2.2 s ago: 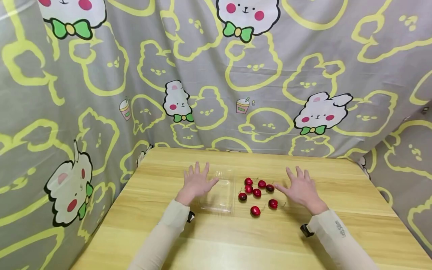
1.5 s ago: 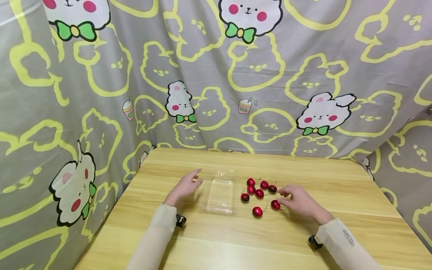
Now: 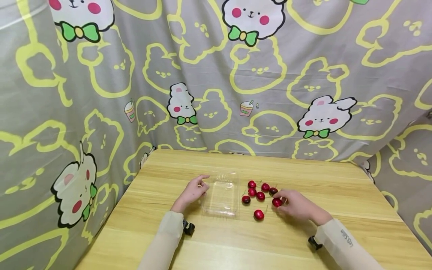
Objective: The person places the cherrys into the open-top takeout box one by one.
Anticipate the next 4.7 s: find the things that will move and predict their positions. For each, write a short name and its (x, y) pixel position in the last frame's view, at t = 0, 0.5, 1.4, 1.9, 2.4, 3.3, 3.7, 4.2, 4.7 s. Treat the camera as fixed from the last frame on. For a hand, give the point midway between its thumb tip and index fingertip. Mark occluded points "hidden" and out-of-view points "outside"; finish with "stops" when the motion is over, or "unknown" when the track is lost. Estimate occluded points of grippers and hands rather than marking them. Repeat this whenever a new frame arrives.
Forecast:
red cherry: (277, 202) (264, 189) (238, 179) (227, 181) (223, 183) (221, 183) (217, 182) stops
right hand: (277, 205) (263, 193) (235, 182) (225, 183) (220, 185) (220, 186) (220, 184) stops

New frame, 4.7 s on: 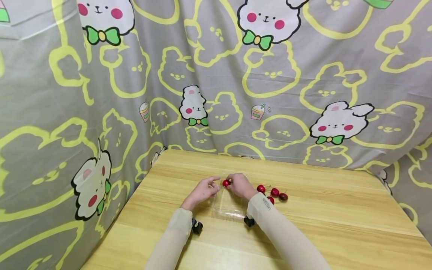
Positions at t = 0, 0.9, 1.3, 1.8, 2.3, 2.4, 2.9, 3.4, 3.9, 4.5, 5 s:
dark red cherry: (283, 197) (283, 197) (283, 197) (283, 197) (283, 197) (283, 197) (285, 195) (288, 192) (283, 187) (270, 183) (251, 183)
right hand: (227, 185) (229, 184) (238, 179) (265, 181) (281, 192) (282, 194) (284, 198) (286, 195) (283, 190) (268, 185) (248, 184)

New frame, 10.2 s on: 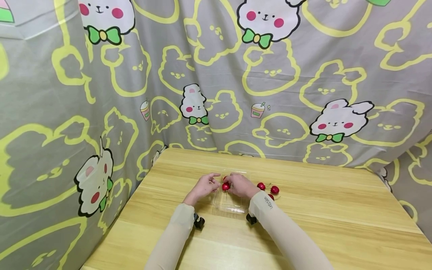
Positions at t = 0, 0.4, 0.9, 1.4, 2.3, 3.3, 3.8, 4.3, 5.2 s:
red cherry: (275, 190) (275, 190) (275, 190) (275, 190) (275, 189) (278, 187) (278, 181) (269, 180) (250, 183)
right hand: (226, 189) (226, 188) (234, 184) (258, 181) (274, 189) (275, 190) (277, 183) (268, 182) (247, 186)

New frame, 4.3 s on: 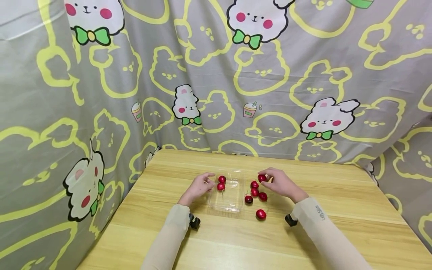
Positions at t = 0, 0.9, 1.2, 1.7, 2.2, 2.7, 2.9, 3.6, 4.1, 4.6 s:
red cherry: (262, 178) (243, 182) (236, 185) (229, 189) (227, 191) (224, 191) (224, 191) (222, 193) stops
right hand: (261, 180) (240, 185) (233, 187) (227, 192) (225, 194) (223, 194) stops

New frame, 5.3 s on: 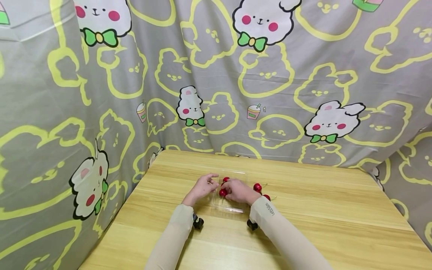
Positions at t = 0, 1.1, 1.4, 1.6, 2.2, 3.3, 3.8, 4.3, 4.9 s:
red cherry: (263, 217) (263, 217) (263, 217) (263, 217) (263, 217) (266, 217) (263, 210) (255, 199) (242, 190)
right hand: (224, 195) (227, 190) (238, 186) (248, 186) (262, 206) (266, 220) (262, 214) (254, 203) (240, 193)

